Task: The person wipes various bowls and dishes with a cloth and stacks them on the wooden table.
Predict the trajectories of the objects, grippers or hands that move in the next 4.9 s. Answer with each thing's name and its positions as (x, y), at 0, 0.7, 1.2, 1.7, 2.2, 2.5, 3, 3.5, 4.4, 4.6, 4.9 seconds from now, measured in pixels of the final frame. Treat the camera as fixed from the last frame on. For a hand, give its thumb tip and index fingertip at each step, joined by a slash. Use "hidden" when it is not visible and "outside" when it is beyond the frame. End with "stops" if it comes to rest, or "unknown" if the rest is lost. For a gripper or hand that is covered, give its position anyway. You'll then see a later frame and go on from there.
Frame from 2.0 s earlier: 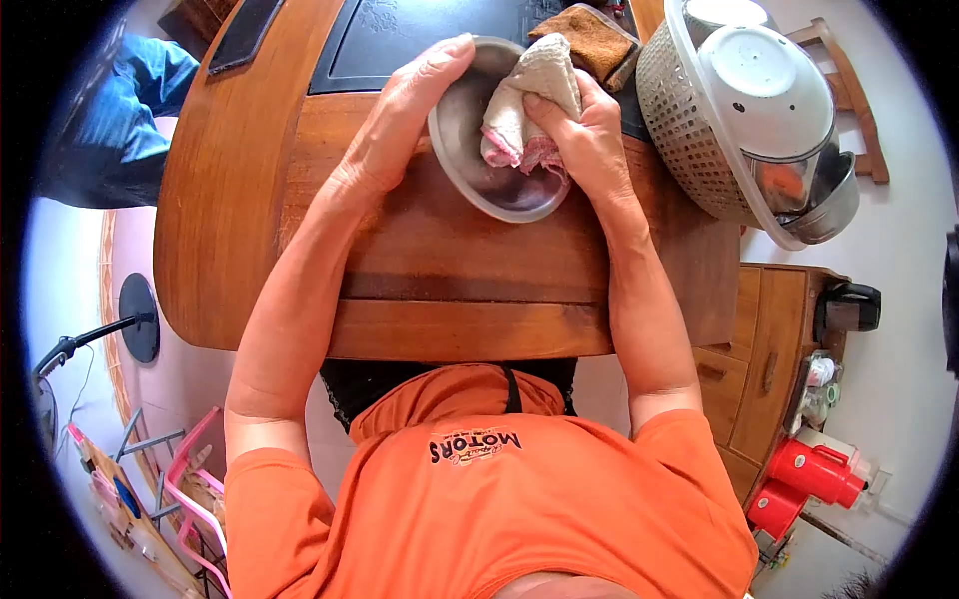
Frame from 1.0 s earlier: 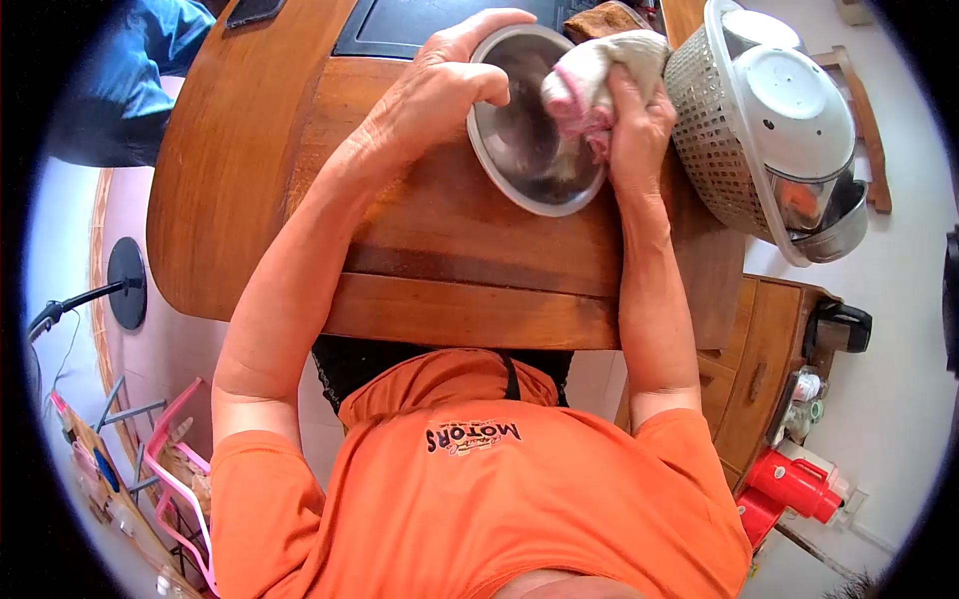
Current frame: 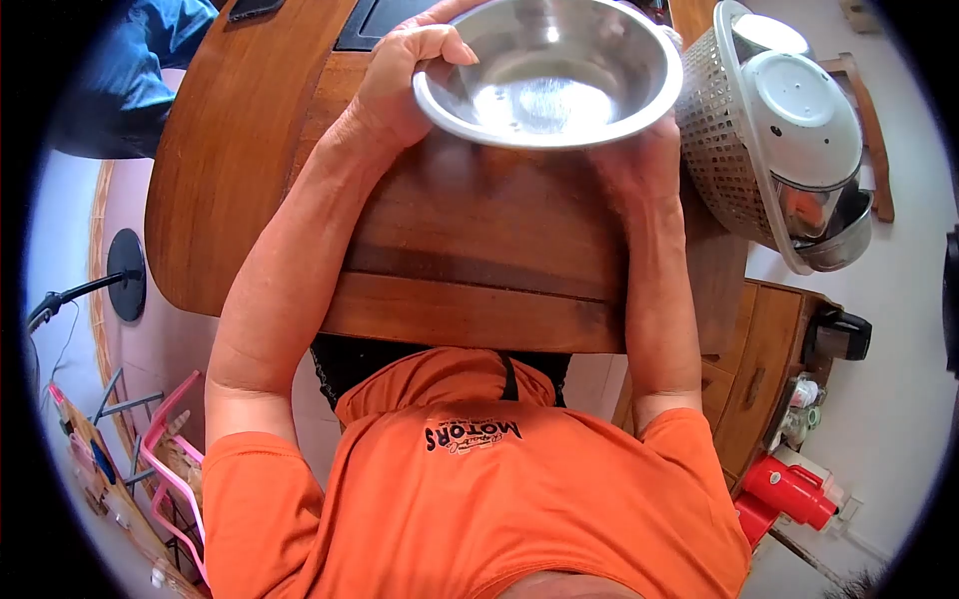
shallow stainless steel bowl: (548, 70) (556, 54) (538, 59) (561, 89) (599, 132) (628, 60) (511, 14) (500, 11) (519, 66) (513, 73) (510, 37)
cream cloth with pink edge: hidden (533, 144) (643, 54) (596, 113) (542, 186) (582, 149) (582, 108) (619, 50) (630, 44) (594, 28) (440, 76)
left hand: (465, 48)/(511, 2) (463, 45)/outside (452, 44)/outside outside (507, 74)/(530, 30) (482, 18)/(506, 44) outside outside outside/(504, 8) outside/(505, 15) outside/(483, 17)
right hand: (636, 73)/(619, 44) (583, 85)/(543, 66) (651, 73)/(616, 62) (608, 87)/(577, 56) (611, 84)/(557, 77) (636, 77)/(597, 65) (634, 64)/(594, 49) (676, 78)/(633, 26) (674, 47)/(633, 23) (582, 51)/(613, 1) (447, 147)/(428, 87)

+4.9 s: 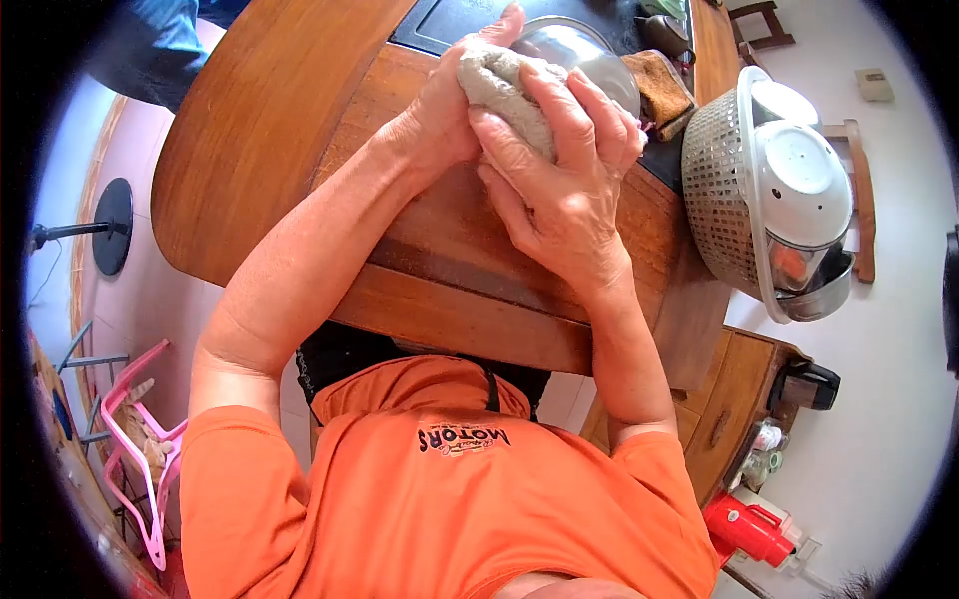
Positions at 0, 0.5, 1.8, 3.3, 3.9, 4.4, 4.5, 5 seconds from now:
shallow stainless steel bowl: (572, 75) (558, 112) (560, 96) (600, 112) (591, 135) (587, 89) (579, 71) (566, 149)
cream cloth with pink edge: (509, 96) (643, 101) (551, 105) (662, 107) (660, 87) (677, 128) (667, 127) (659, 162)
left hand: (501, 9)/(555, 51) (513, 11)/(575, 43) (507, 4)/(577, 41) (600, 38)/(587, 105) (582, 25)/(589, 92) outside/(573, 21) outside/(573, 7) (550, 9)/(576, 66)
right hand: (498, 161)/(501, 103) (654, 111)/(652, 88) (528, 158)/(526, 113) (665, 142)/(661, 94) (645, 112)/(658, 43) (696, 116)/(680, 80) (683, 118)/(669, 82) (676, 135)/(639, 91)

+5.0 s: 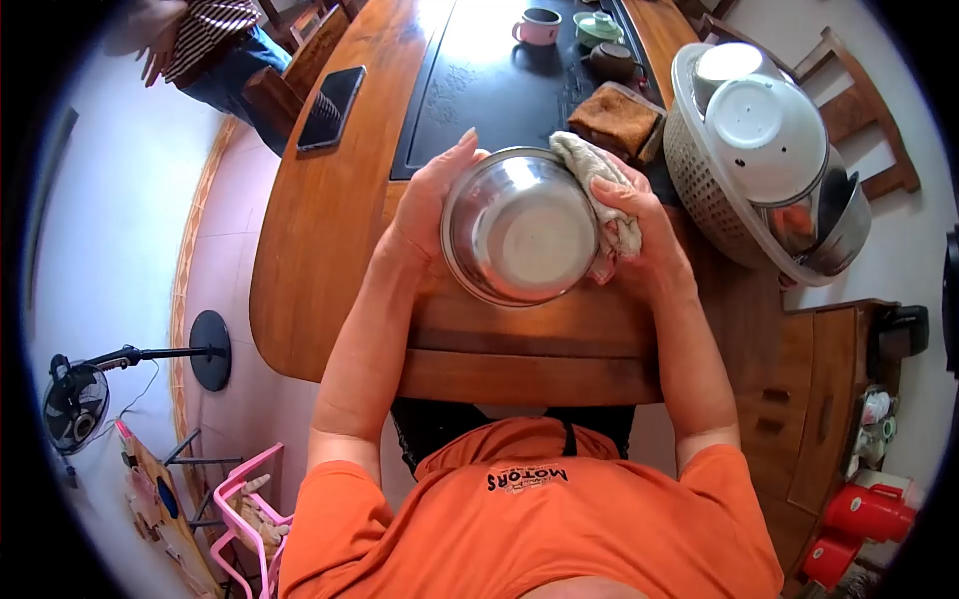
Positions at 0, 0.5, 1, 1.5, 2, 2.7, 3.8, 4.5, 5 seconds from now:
shallow stainless steel bowl: (520, 226) (521, 207) (502, 158) (534, 201) (465, 148) (520, 180) (504, 183) (503, 185) (503, 170)
cream cloth with pink edge: (602, 199) (601, 181) (582, 193) (618, 190) (562, 198) (583, 142) (618, 142) (501, 141) (586, 134)
left hand: (460, 129)/(498, 161) (470, 135)/(497, 157) (411, 133)/(452, 125) (471, 134)/(504, 146) (382, 121)/(451, 109) (463, 128)/(527, 158) (430, 111)/(467, 116) (424, 121)/(506, 139) (398, 119)/(470, 115)
right hand: (596, 173)/(567, 147) (599, 157)/(575, 150) (586, 167)/(564, 150) (613, 173)/(579, 167) (553, 188)/(556, 156) (570, 141)/(575, 113) (618, 155)/(623, 116) (511, 157)/(499, 123) (584, 138)/(577, 111)

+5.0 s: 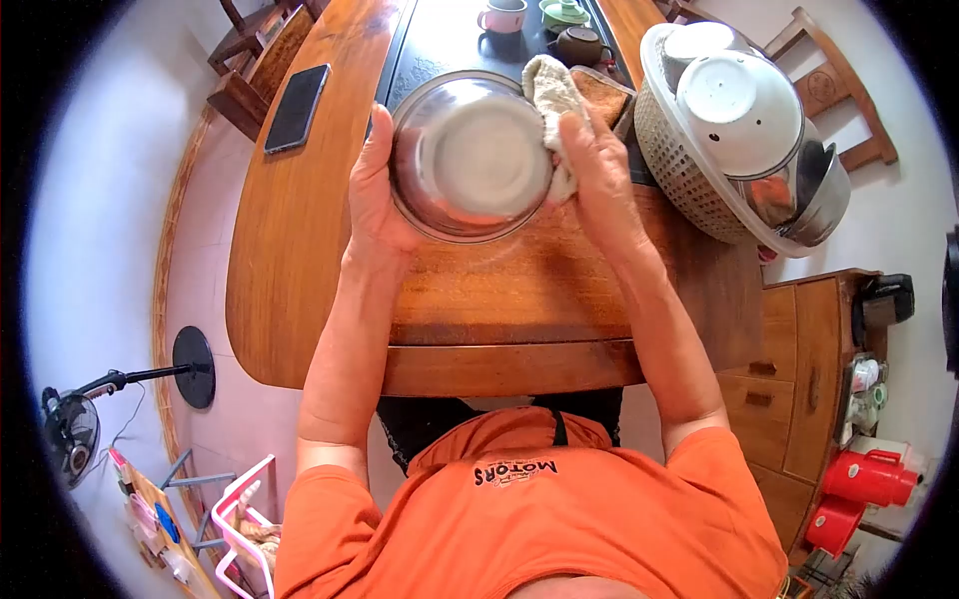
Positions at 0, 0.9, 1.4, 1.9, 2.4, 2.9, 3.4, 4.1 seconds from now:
shallow stainless steel bowl: (472, 156) (469, 192) (449, 167) (473, 275) (414, 194) (445, 76) (457, 77) (465, 95)
cream cloth with pink edge: (556, 115) (485, 95) (495, 150) (460, 181) (574, 139) (533, 169) (530, 166) (531, 147)
left hand: (363, 111)/(436, 103) (423, 114)/(478, 133) (362, 104)/(421, 100) (393, 175)/(463, 162) (393, 185)/(410, 196) (463, 113)/(445, 110) (466, 119)/(449, 115) (753, 190)/(759, 83)
right hand: (554, 119)/(545, 93) (483, 118)/(479, 68) (467, 210)/(509, 110) (451, 228)/(453, 129) (545, 159)/(563, 122) (516, 196)/(533, 144) (522, 189)/(537, 143) (525, 183)/(523, 147)

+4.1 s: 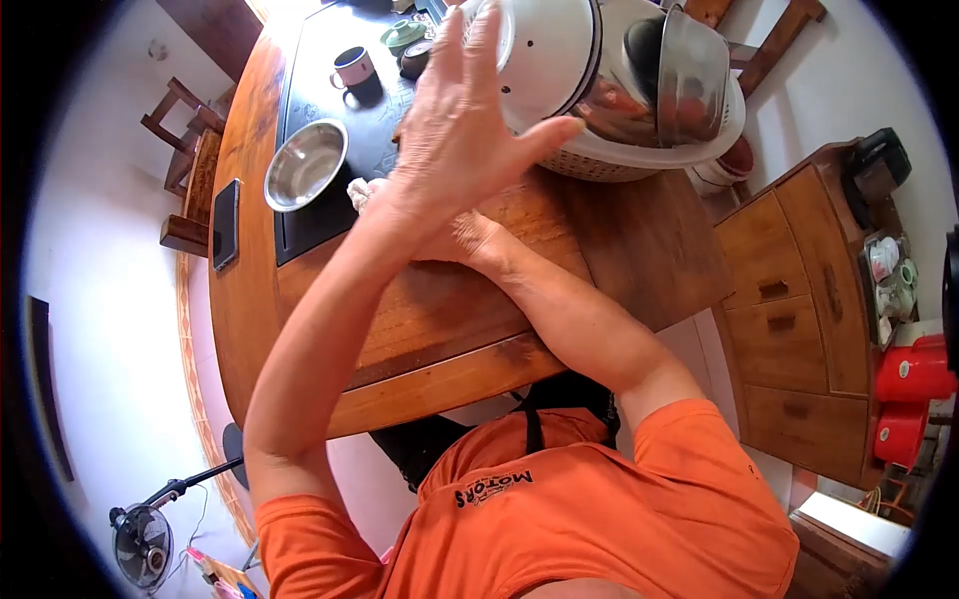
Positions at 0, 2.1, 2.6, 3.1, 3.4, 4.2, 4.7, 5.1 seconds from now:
white enamel bowl with red rim: (536, 52) hidden hidden (301, 144) (292, 157) (303, 168) (301, 173) (305, 162)

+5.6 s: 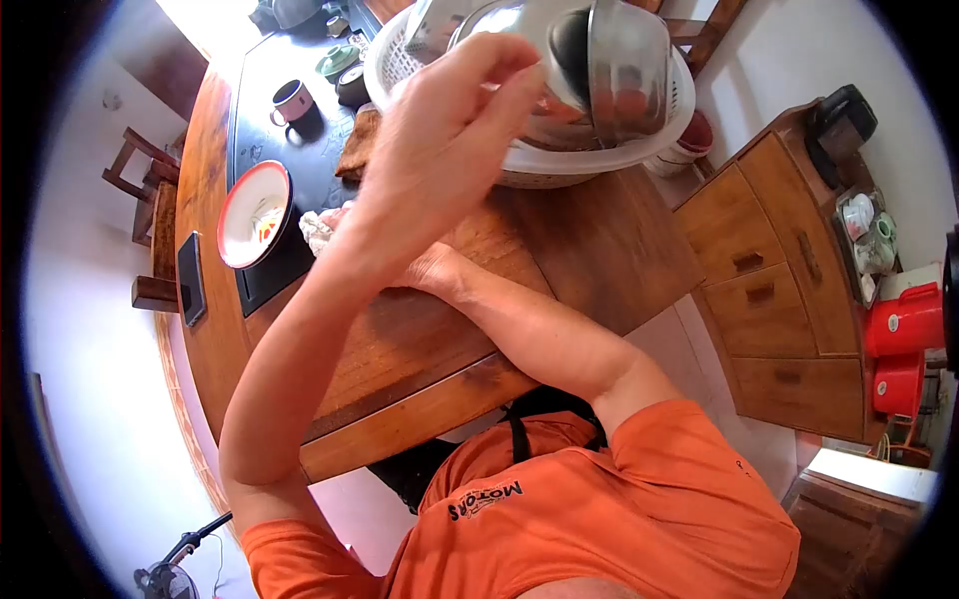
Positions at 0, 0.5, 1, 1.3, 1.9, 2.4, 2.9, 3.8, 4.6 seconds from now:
cream cloth with pink edge: (319, 229) (322, 232) (323, 239) (323, 239) (324, 240) (325, 239) (333, 251) (330, 244) hidden
small deep steel bowl: (625, 72) (636, 80) (217, 137) (210, 221) (246, 200) stops
large stainless steel basin: (548, 60) (548, 60) (548, 60) (548, 60) (548, 60) (548, 60) (548, 60) (553, 69) (580, 77)
left hand: (551, 84)/(530, 63) (600, 37)/(609, 62) (151, 153)/(169, 128) (217, 245)/(214, 234) (264, 218)/(243, 200) outside outside outside/(461, 15) outside/(544, 10)

